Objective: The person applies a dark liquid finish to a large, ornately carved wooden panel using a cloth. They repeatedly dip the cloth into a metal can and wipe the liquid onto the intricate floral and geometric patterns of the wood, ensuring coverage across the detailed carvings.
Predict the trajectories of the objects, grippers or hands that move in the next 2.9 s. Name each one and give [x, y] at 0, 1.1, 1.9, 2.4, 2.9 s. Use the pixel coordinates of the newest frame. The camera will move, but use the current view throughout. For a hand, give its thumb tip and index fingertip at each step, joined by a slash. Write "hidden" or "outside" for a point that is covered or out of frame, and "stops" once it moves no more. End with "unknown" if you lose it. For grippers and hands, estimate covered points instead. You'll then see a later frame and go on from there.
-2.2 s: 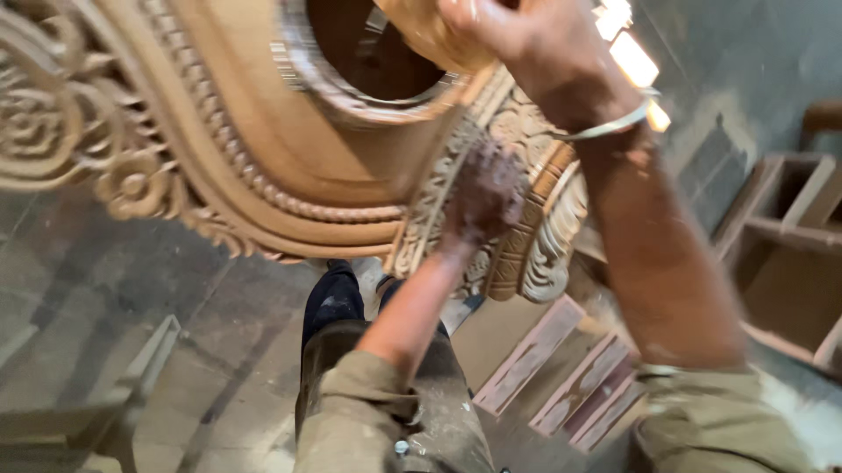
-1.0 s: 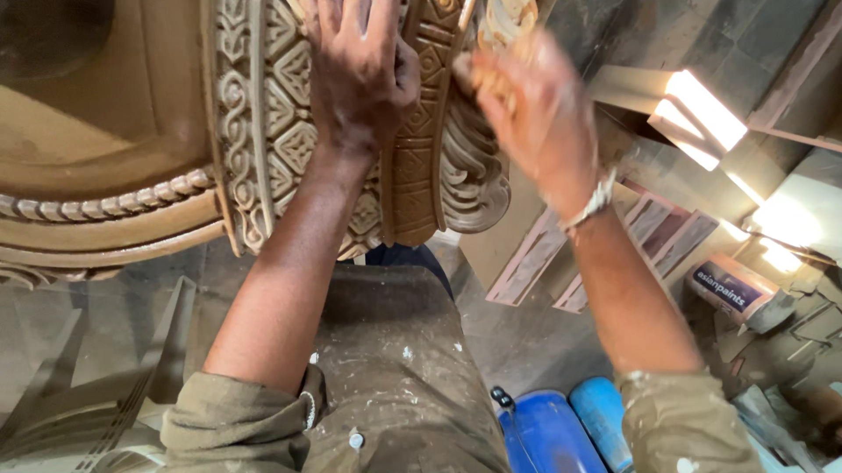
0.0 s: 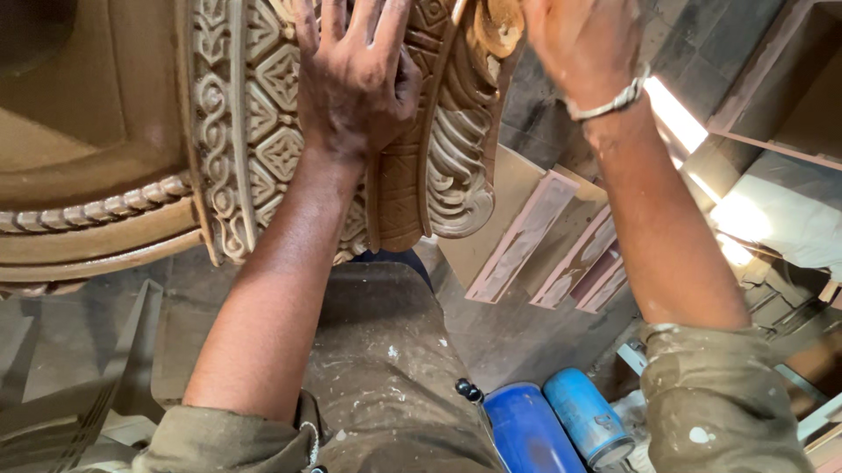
right hand: [527, 20]/outside outside outside unknown

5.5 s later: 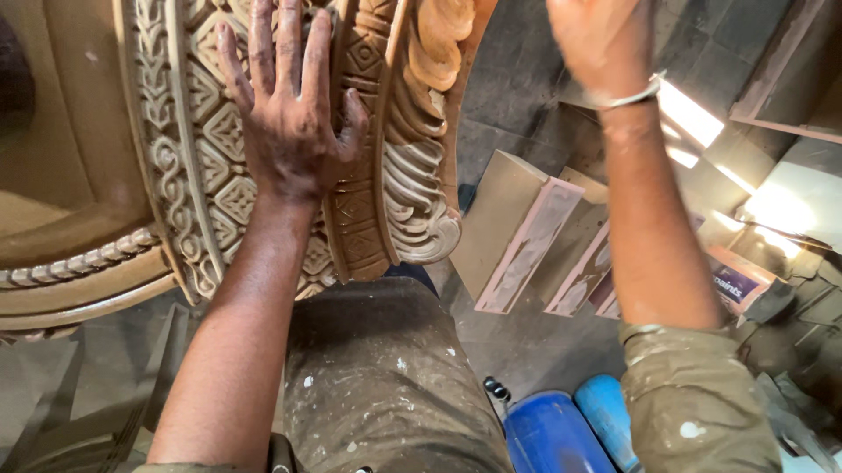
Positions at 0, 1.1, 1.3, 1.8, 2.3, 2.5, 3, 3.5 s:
orange-stained wiping cloth: hidden [517, 249] [484, 292] outside [54, 171] [1, 250] [105, 186] [299, 281]
left hand: [345, 89]/[314, 11] [347, 86]/[316, 10] [367, 97]/[339, 23] [306, 240]/[273, 193] [276, 248]/[214, 207] [222, 253]/[135, 217] [198, 307]/[163, 280] [228, 279]/[223, 246]

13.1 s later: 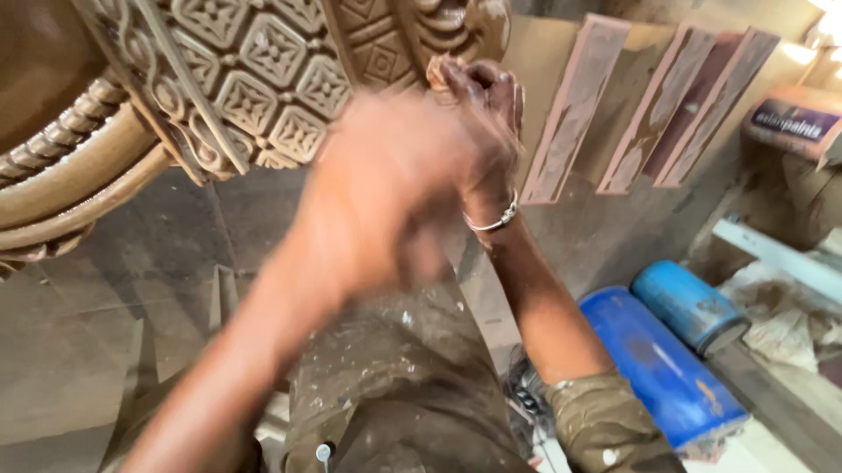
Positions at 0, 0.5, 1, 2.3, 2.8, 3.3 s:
orange-stained wiping cloth: [445, 76] [486, 53] [504, 21] [395, 37] [331, 36] [339, 82]
left hand: [421, 186]/[461, 153] [570, 459]/[646, 454] outside/[652, 458] unknown
right hand: [468, 89]/[466, 52] [503, 68]/[500, 39] [526, 19]/outside [433, 46]/[400, 11] [367, 52]/[341, 19] [395, 65]/[339, 22]

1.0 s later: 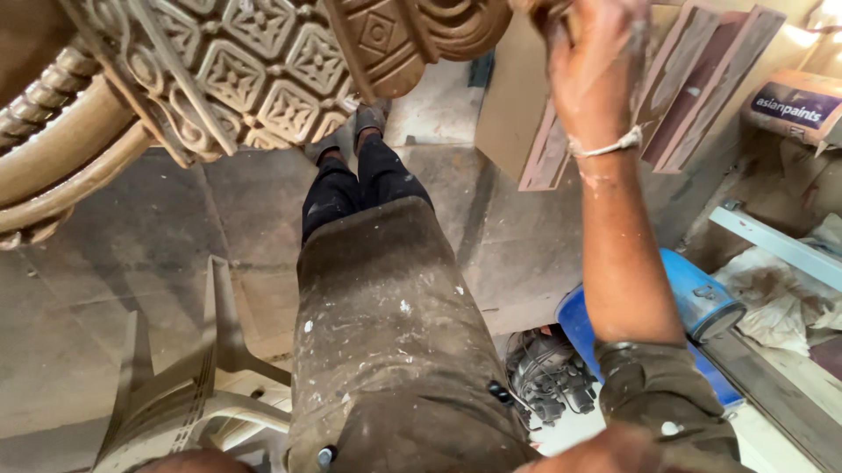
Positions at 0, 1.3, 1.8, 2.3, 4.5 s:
orange-stained wiping cloth: [539, 11] [425, 22] [359, 18] [364, 67] outside
right hand: [563, 10]/outside [463, 34]/outside [395, 37]/[371, 0] [424, 52]/[368, 3] outside

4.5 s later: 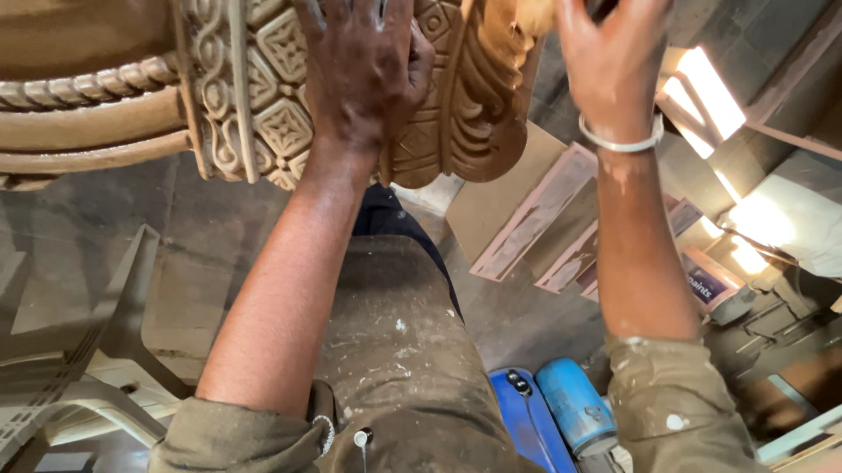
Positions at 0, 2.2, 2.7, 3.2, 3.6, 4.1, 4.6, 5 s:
orange-stained wiping cloth: [537, 16] hidden hidden hidden outside outside outside [541, 118]
left hand: [401, 36]/outside [399, 45]/outside [409, 39]/outside [414, 27]/outside [415, 23]/outside [419, 27]/outside [422, 27]/outside [404, 39]/outside

